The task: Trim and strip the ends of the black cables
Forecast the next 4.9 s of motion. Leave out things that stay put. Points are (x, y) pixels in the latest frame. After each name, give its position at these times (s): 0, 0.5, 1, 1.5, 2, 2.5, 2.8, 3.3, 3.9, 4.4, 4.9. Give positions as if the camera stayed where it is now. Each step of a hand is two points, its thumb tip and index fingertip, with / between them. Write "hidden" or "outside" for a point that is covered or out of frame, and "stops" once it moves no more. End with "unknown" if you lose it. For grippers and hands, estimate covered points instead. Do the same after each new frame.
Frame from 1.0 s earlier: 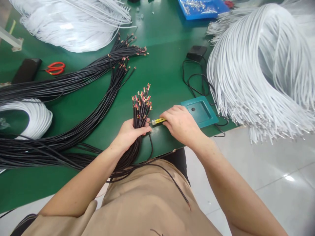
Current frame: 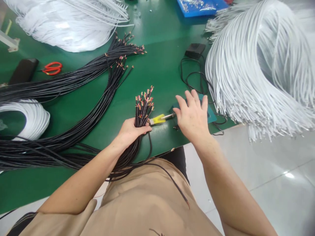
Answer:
bundle of black cables: (138, 137) (133, 138) (132, 138) (135, 137) (137, 137) (138, 138) (132, 137) (132, 139) stops
left hand: (153, 128)/(149, 124) (147, 127)/(143, 117) (146, 127)/(143, 116) (150, 126)/(147, 118) (151, 127)/(146, 121) (152, 128)/(147, 123) (146, 127)/(142, 120) (146, 130)/(141, 121) (140, 125)/(141, 120) (139, 121)/(136, 118) (143, 126)/(139, 116)
right hand: (176, 108)/(175, 98) (149, 119)/(148, 120) (148, 122)/(148, 125) (166, 118)/(162, 117) (167, 117)/(163, 119) (172, 108)/(172, 97) (168, 111)/(166, 105) (142, 124)/(142, 124) (144, 134)/(144, 139) (143, 138)/(143, 142) (150, 123)/(147, 123)

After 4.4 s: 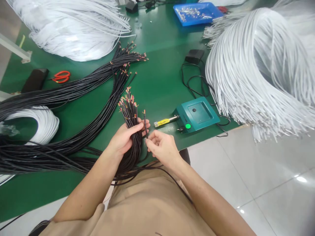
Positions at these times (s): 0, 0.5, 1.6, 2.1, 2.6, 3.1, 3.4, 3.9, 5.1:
left hand: (144, 124)/(141, 122) (148, 129)/(144, 120) (156, 129)/(152, 124) (156, 130)/(153, 126) (154, 130)/(150, 124) (151, 130)/(148, 121) (152, 129)/(149, 121) (155, 129)/(151, 125) (152, 129)/(148, 122)
right hand: (148, 141)/(149, 145) (155, 126)/(152, 126) (171, 121)/(168, 124) (171, 120)/(168, 124) (177, 110)/(178, 100) (151, 122)/(153, 126) (156, 123)/(157, 126) (169, 121)/(166, 122) (167, 117)/(165, 115)

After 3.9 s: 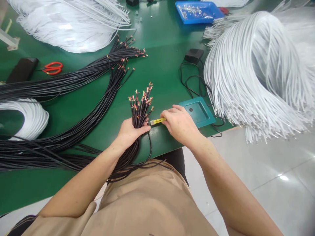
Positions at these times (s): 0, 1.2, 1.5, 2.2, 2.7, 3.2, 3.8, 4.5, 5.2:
bundle of black cables: (136, 138) (133, 138) (134, 140) (131, 137) (131, 138) (134, 140) (134, 138) (132, 135) (131, 143)
left hand: (151, 127)/(147, 123) (148, 127)/(144, 120) (149, 128)/(146, 117) (139, 121)/(141, 118) (142, 122)/(139, 117) (148, 128)/(147, 115) (148, 127)/(147, 118) (141, 119)/(141, 118) (144, 134)/(141, 127)
right hand: (165, 119)/(162, 120) (164, 115)/(162, 113) (146, 124)/(146, 127) (142, 135)/(142, 139) (144, 138)/(144, 142) (154, 123)/(151, 122) (152, 125)/(150, 126) (151, 127)/(149, 143) (144, 129)/(146, 132)

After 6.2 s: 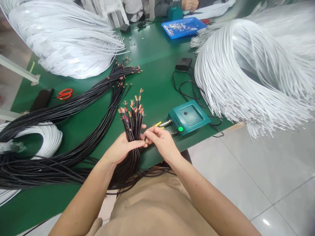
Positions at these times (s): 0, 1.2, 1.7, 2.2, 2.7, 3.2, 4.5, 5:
bundle of black cables: (133, 151) (138, 145) (138, 149) (139, 148) (140, 151) (138, 149) (135, 145) (138, 148)
left hand: (145, 142)/(145, 127) (147, 129)/(147, 127) (150, 135)/(146, 131) (150, 132)/(149, 131) (151, 136)/(148, 131) (152, 134)/(145, 130) (146, 132)/(145, 126) (149, 136)/(150, 128)
right hand: (145, 131)/(146, 137) (153, 123)/(155, 124) (151, 124)/(153, 125) (155, 129)/(158, 134) (164, 122)/(162, 115) (159, 127)/(154, 121) (149, 128)/(147, 130) (153, 131)/(152, 134)

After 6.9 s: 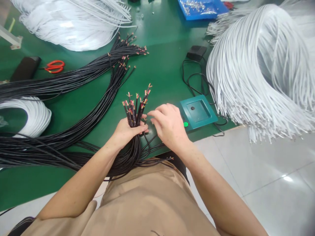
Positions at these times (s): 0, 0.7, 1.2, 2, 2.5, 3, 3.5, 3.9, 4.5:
left hand: (149, 126)/(146, 119) (148, 126)/(147, 120) (153, 125)/(150, 119) (153, 127)/(150, 128) (154, 127)/(151, 128) (150, 127)/(147, 120) (152, 132)/(151, 121) (152, 131)/(153, 124) (148, 121)/(147, 120)
right hand: (153, 117)/(150, 116) (152, 120)/(152, 120) (168, 117)/(165, 121) (170, 117)/(165, 121) (169, 115)/(167, 115) (161, 120)/(157, 120) (167, 132)/(167, 135) (157, 122)/(158, 124) (153, 124)/(156, 130)

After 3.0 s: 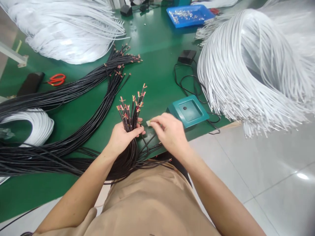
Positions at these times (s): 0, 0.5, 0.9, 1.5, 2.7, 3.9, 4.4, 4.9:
left hand: (145, 128)/(142, 122) (146, 133)/(145, 123) (146, 131)/(148, 126) (142, 122)/(142, 122) (144, 127)/(140, 123) (147, 124)/(137, 124) (149, 127)/(139, 128) (144, 123)/(144, 121)
right hand: (154, 121)/(152, 122) (157, 130)/(158, 134) (149, 123)/(151, 125) (146, 125)/(150, 130) (142, 123)/(144, 125) (144, 121)/(145, 119) (147, 117)/(149, 123) (162, 114)/(165, 126)

